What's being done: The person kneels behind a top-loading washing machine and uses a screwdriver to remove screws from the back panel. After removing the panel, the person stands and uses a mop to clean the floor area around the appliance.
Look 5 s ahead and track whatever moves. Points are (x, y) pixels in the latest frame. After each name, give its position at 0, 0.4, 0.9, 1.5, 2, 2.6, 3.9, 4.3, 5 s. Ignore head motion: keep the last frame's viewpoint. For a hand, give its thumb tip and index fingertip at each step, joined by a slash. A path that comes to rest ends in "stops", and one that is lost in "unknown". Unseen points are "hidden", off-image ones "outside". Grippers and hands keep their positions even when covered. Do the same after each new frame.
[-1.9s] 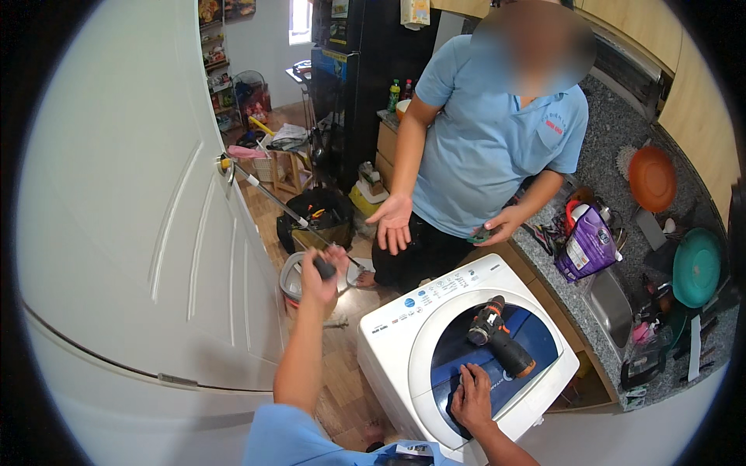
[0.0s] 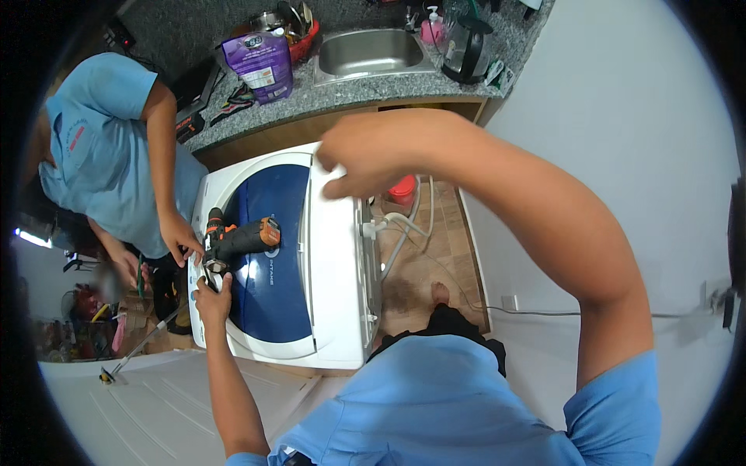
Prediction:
small black work light: (212, 276) (205, 290) (211, 283) (211, 283) (211, 283) (211, 283) (211, 283) hidden hidden
left hand: (227, 277)/(200, 280) (200, 303)/(184, 311) (339, 411)/(329, 414) (372, 380)/(369, 383) (241, 352)/(243, 354) (351, 382)/(351, 381) (360, 374)/(357, 374) (362, 379)/(360, 380) (346, 383)/(358, 374)
right hand: (330, 202)/(336, 175) (472, 199)/(481, 204) (463, 252)/(470, 257) (446, 189)/(448, 191) (281, 303)/(276, 302) (275, 364)/(271, 355) (266, 368)/(270, 356) (267, 371)/(272, 357) (271, 376)/(276, 362)

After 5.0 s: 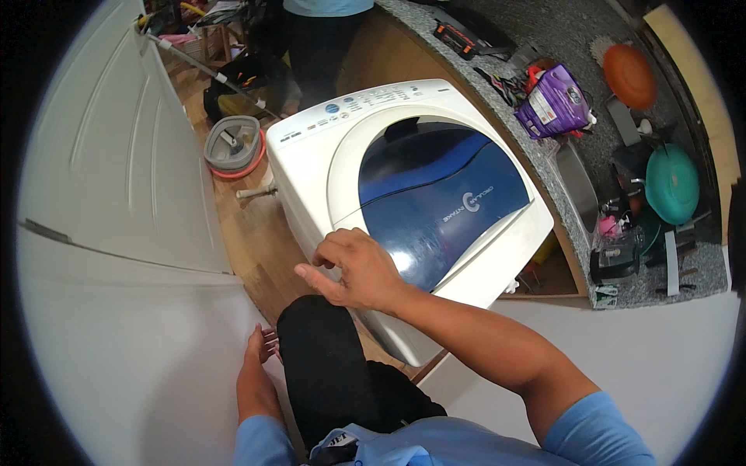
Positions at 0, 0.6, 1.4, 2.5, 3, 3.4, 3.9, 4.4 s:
spin mop with metal pole and white head: (217, 77) (217, 77) (217, 77) (198, 12) outside outside outside outside
left hand: (258, 325)/(274, 331) (285, 328)/(292, 333) (247, 241)/(248, 243) (182, 61)/(179, 69) (199, 40)/(195, 43) (222, 15)/(218, 18) outside unknown
right hand: (304, 273)/(324, 269) (308, 272)/(329, 270) (319, 276)/(333, 270) (362, 241)/(362, 264) (367, 258)/(371, 268) (361, 264)/(364, 279) (334, 251)/(338, 259) (644, 103)/(622, 133)

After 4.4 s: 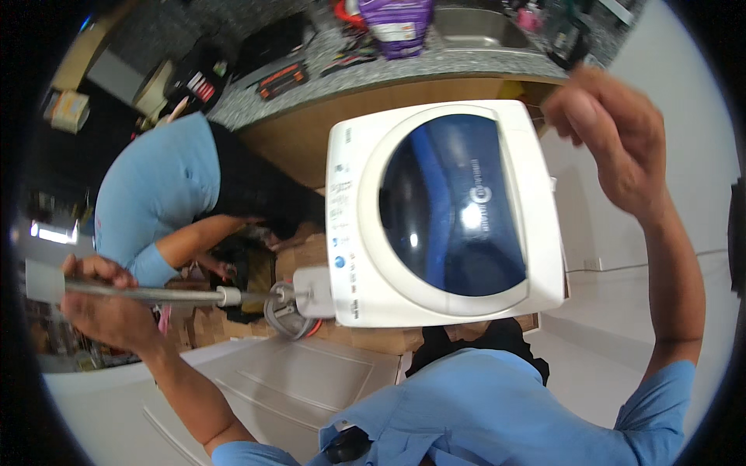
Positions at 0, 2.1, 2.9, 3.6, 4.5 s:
spin mop with metal pole and white head: (163, 296) (721, 218) (657, 237) (648, 233) (650, 211)
left hand: (77, 284)/(76, 255) (726, 189)/(719, 170) (605, 255)/(608, 241) (611, 243)/(612, 229) (619, 212)/(619, 207)

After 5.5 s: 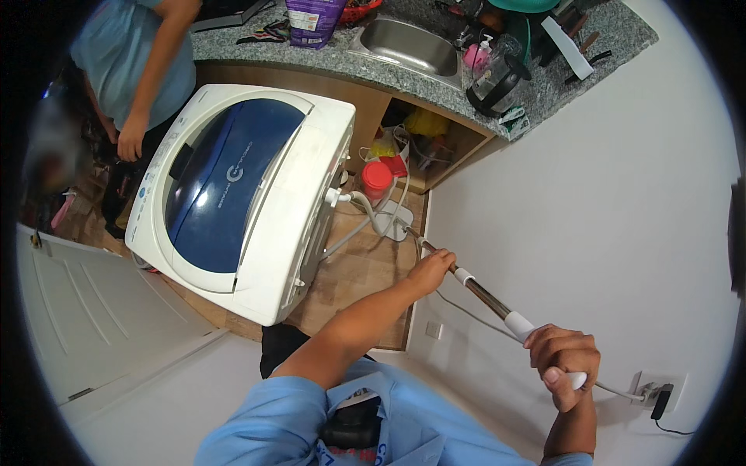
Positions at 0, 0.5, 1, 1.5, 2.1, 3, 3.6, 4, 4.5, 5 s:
spin mop with metal pole and white head: (462, 276) (449, 315) (442, 320) (441, 315) (462, 293) (448, 293) (428, 332) (413, 343) (412, 352) (409, 353)
left hand: (444, 269)/(448, 267) (425, 303)/(430, 297) (413, 310)/(422, 299) (412, 306)/(423, 294) (438, 281)/(448, 277) (423, 285)/(433, 275) (403, 320)/(415, 309) (395, 329)/(406, 318) (392, 340)/(405, 327) (392, 340)/(400, 328)
right hand: (545, 376)/(553, 381) (572, 432)/(583, 419) (596, 419)/(589, 418) (592, 405)/(588, 407) (596, 369)/(590, 384) (583, 392)/(587, 391) (576, 445)/(586, 436) (576, 462)/(584, 450) outside/(579, 459) outside/(580, 458)

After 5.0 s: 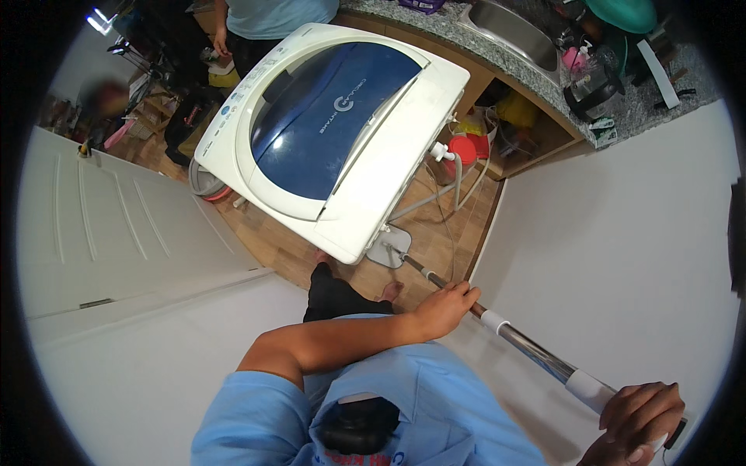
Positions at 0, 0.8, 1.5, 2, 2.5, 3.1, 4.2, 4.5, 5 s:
spin mop with metal pole and white head: (491, 320) (486, 324) (580, 268) (529, 133) (515, 182) (432, 238) (91, 106) (98, 97) (120, 95)
left hand: (458, 310)/(469, 300) (456, 312)/(465, 302) (536, 286)/(557, 250) (502, 198)/(484, 165) (469, 222)/(480, 190) (417, 256)/(427, 221) (124, 121)/(123, 112) (131, 108)/(130, 101) (127, 111)/(126, 105)

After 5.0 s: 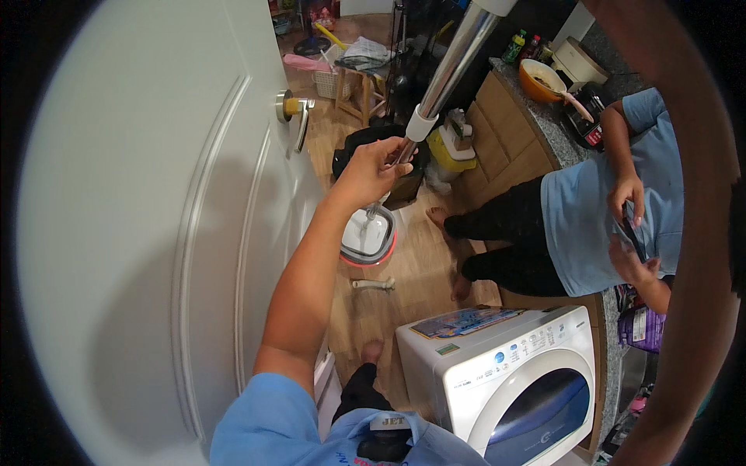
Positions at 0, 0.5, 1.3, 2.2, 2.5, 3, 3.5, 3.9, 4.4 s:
spin mop with metal pole and white head: (418, 126) (415, 95) (450, 120) (356, 127) (358, 129) (384, 109) (386, 138) (392, 115) (366, 142)
left hand: (408, 170)/(411, 152) outside (360, 226)/(369, 209) (336, 160)/(324, 151) (382, 136)/(342, 89) (402, 70)/(341, 36) (430, 114)/(390, 55) (443, 87)/(422, 48) (381, 123)/(372, 106)

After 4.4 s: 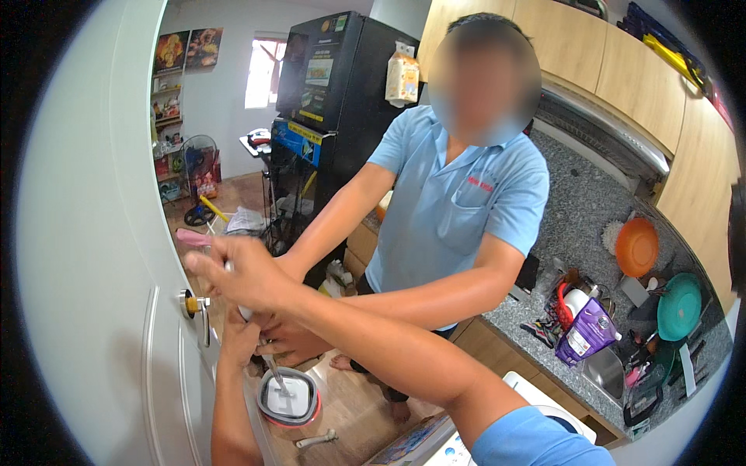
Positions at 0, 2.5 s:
spin mop with metal pole and white head: (256, 332) (249, 310)
left hand: (264, 309)/(254, 294) (252, 195)/(244, 199)
right hand: (192, 262)/(214, 270) (210, 125)/(218, 146)

